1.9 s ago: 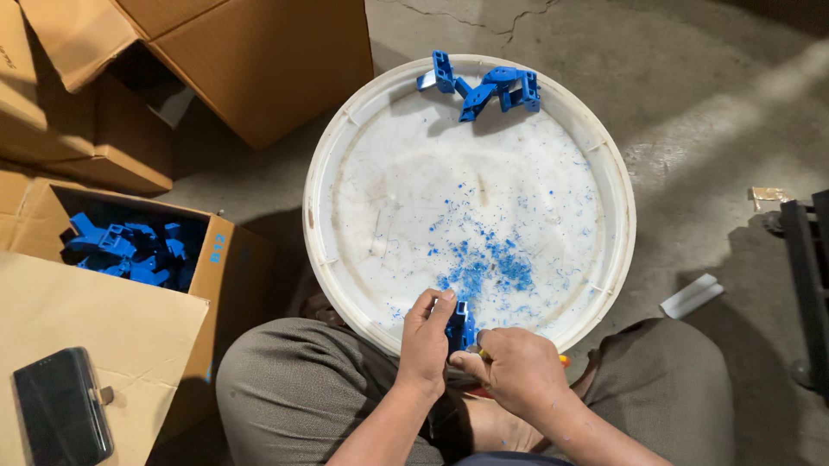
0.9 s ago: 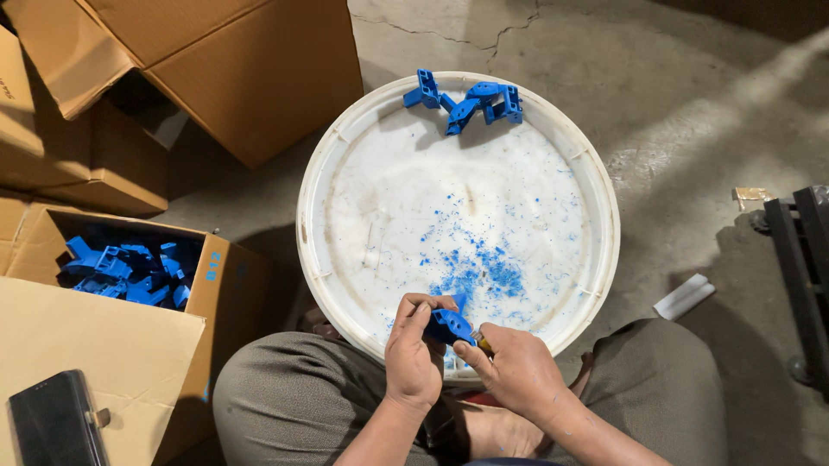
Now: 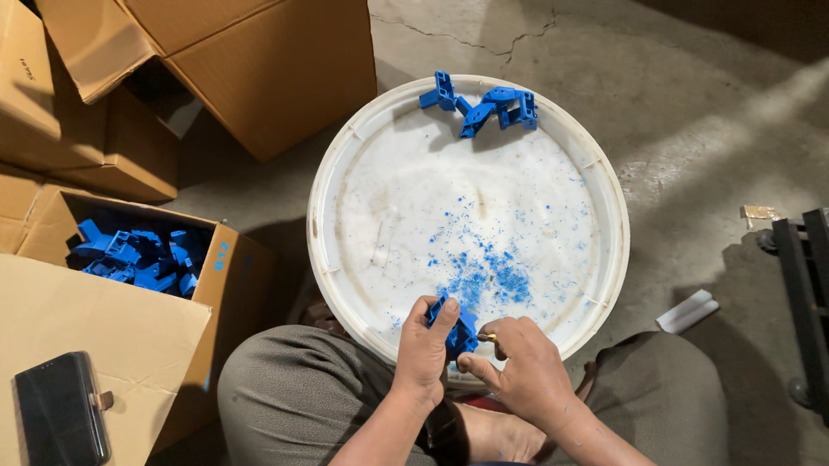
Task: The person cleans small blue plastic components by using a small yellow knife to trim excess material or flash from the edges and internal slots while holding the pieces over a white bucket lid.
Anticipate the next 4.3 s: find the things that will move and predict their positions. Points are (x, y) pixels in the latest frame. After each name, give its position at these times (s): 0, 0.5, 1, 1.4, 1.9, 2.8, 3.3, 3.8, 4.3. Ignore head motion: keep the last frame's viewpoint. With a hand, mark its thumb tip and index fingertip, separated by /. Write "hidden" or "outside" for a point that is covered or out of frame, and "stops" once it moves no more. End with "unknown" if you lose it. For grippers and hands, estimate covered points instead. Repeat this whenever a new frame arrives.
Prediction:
small yellow knife: (491, 338) (491, 340) (494, 345) (503, 337) (511, 328) (507, 354) (507, 346) (502, 338) (473, 326)
left hand: (452, 302)/(449, 310) (457, 304)/(452, 309) (465, 305)/(454, 314) (466, 304)/(452, 315) (456, 299)/(448, 316) (477, 312)/(464, 324) (478, 309)/(472, 312) (443, 299)/(451, 319) (436, 312)/(446, 307)
right hand: (461, 364)/(485, 335) (461, 364)/(484, 332) (461, 364)/(485, 347) (475, 353)/(488, 329) (493, 333)/(497, 328) (470, 377)/(504, 365) (466, 373)/(496, 350) (472, 360)/(490, 338) (456, 332)/(450, 338)

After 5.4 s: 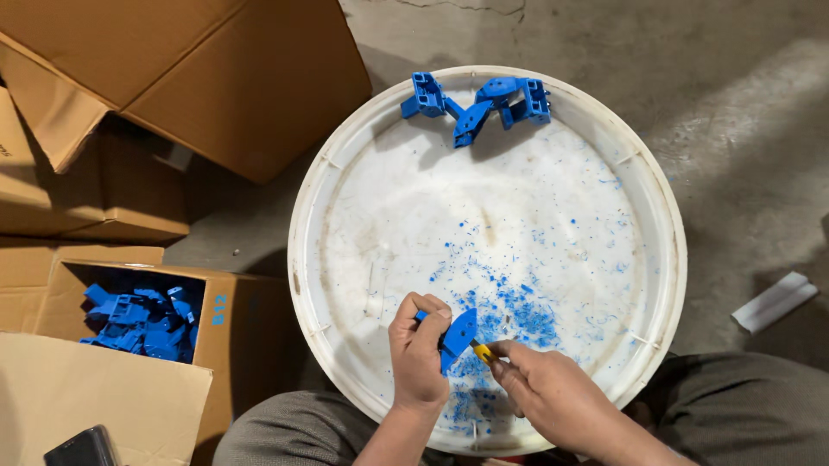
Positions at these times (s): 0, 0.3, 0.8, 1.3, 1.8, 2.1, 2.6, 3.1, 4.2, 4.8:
left hand: (444, 314)/(439, 324) (444, 314)/(442, 323) (441, 312)/(439, 323) (439, 310)/(438, 318) (445, 306)/(443, 318) (444, 307)/(444, 319) (447, 306)/(445, 316) (445, 304)/(443, 299) (452, 311)/(444, 314) (451, 314)/(441, 317)
right hand: (499, 372)/(493, 364) (488, 381)/(490, 388) (506, 373)/(490, 340) (504, 375)/(496, 355) (499, 377)/(488, 339) (507, 363)/(492, 329) (504, 370)/(492, 341) (500, 382)/(486, 346) (499, 381)/(500, 374) (497, 384)/(495, 368)

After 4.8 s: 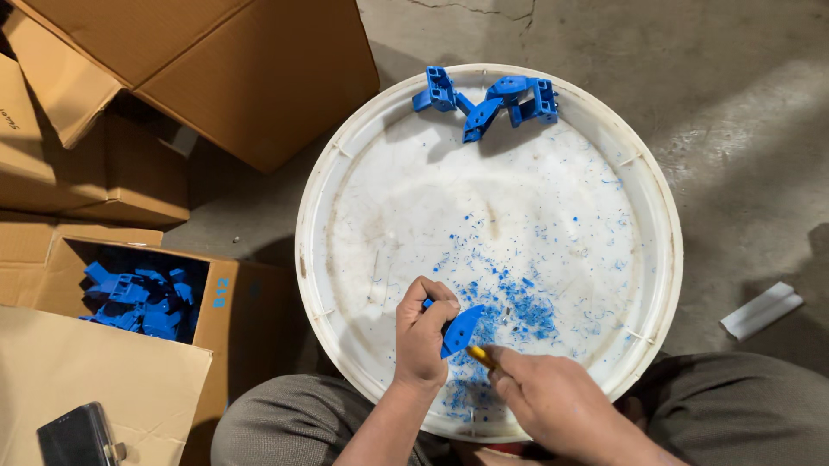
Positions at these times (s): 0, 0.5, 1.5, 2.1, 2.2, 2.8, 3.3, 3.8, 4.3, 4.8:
blue plastic component: (460, 330) (487, 323) (469, 334) (474, 335) (475, 331) (475, 331) (475, 333) (468, 328) stops
small yellow knife: (479, 355) (519, 318) (497, 351) (496, 350) (497, 344) (497, 343) (498, 333) (504, 342) stops
left hand: (452, 309)/(442, 311) (461, 296)/(475, 290) (491, 378)/(489, 322) (502, 375)/(496, 329) (507, 366)/(494, 328) (510, 367)/(495, 325) (518, 353)/(488, 320) (501, 362)/(485, 315) (499, 367)/(488, 320) (499, 366)/(487, 322)
right hand: (494, 379)/(493, 364) (508, 337)/(504, 343) (509, 360)/(503, 345) (513, 361)/(517, 345) (513, 358)/(514, 342) (514, 360)/(510, 340) (509, 352)/(504, 330) (513, 350)/(513, 341) stops

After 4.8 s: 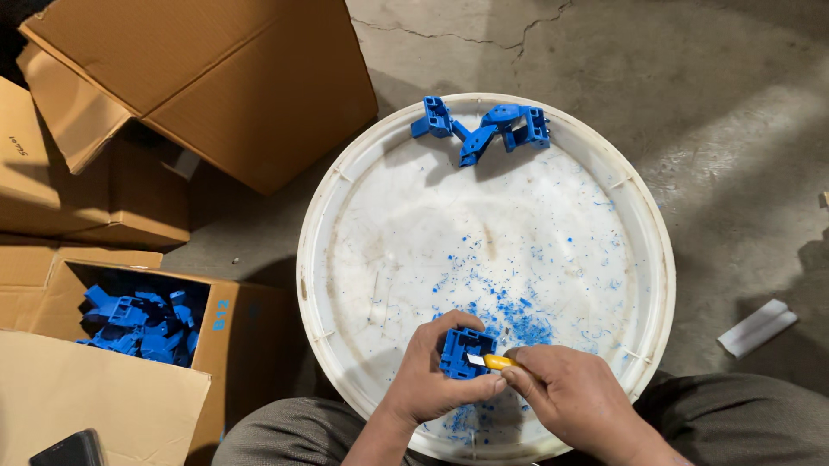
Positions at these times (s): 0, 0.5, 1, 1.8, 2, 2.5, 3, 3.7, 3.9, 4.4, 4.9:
small yellow knife: (497, 362) (495, 358) (503, 355) (503, 356) (500, 351) (500, 350) (500, 347) (497, 349) (493, 353) (505, 344) (501, 351)
left hand: (497, 385)/(485, 340) (502, 374)/(482, 338) (489, 367)/(476, 329) (493, 374)/(483, 333) (504, 377)/(486, 339) (516, 370)/(486, 335) (516, 366)/(484, 328) (517, 368)/(483, 324) (511, 367)/(488, 335) (508, 358)/(482, 327) (502, 368)/(488, 334)
right hand: (511, 372)/(505, 360) (510, 371)/(510, 360) (514, 357)/(522, 365) (510, 361)/(516, 366) (512, 364)/(502, 340) (515, 356)/(515, 366) (516, 350)/(520, 370) (512, 354)/(516, 360) (514, 360)/(517, 365) (513, 356)/(511, 348) (510, 364)/(507, 341)

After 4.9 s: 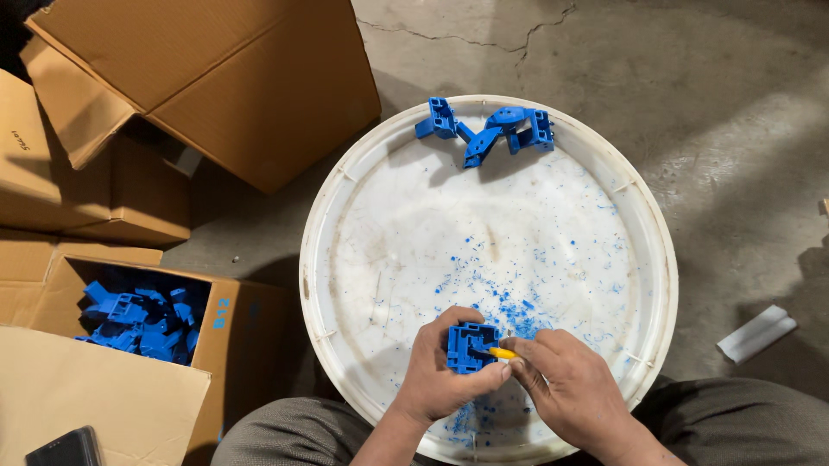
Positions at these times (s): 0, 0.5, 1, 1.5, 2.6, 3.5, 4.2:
left hand: (505, 371)/(491, 336) (504, 371)/(490, 335) (506, 372)/(491, 335) (500, 372)/(488, 330) (498, 368)/(488, 331) (494, 385)/(493, 339) (491, 395)/(495, 347)
right hand: (512, 366)/(509, 343) (510, 365)/(510, 342) (512, 367)/(510, 343) (514, 358)/(510, 349) (508, 359)/(508, 345) (511, 372)/(513, 353) (510, 380)/(514, 365)

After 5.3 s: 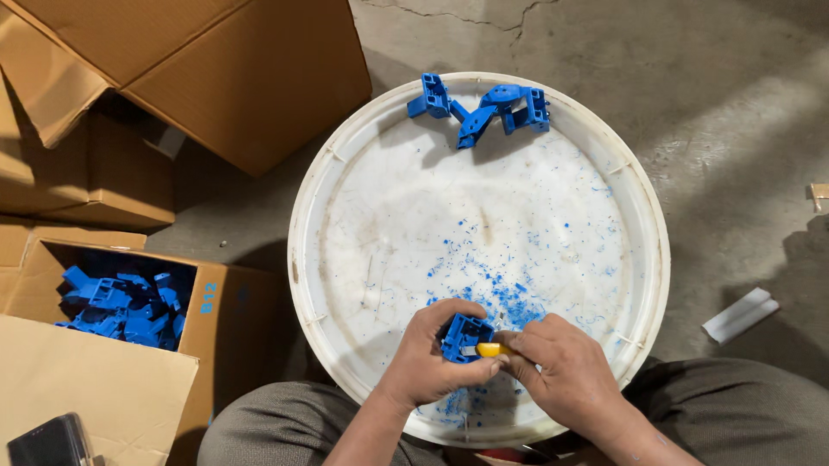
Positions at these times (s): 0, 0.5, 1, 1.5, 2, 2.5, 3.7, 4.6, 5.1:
blue plastic component: (466, 338) (468, 339) (465, 338) (467, 337) (462, 331) (470, 336) (470, 342) (468, 318) (456, 311)
small yellow knife: (490, 349) (491, 350) (493, 344) (495, 346) (499, 343) (496, 343) (514, 340) (524, 315) (506, 320)
left hand: (491, 367)/(484, 324) (496, 373)/(485, 327) (495, 370)/(482, 320) (493, 368)/(485, 320) (494, 365)/(479, 315) (499, 367)/(484, 317) (502, 384)/(486, 324) (466, 293)/(464, 274) (434, 271)/(452, 274)
right hand: (504, 360)/(501, 343) (502, 363)/(500, 340) (504, 355)/(503, 337) (505, 352)/(514, 356) (507, 347)/(507, 343) (507, 349)/(503, 346) (525, 345)/(533, 355) (503, 332)/(499, 312) (511, 326)/(510, 308)

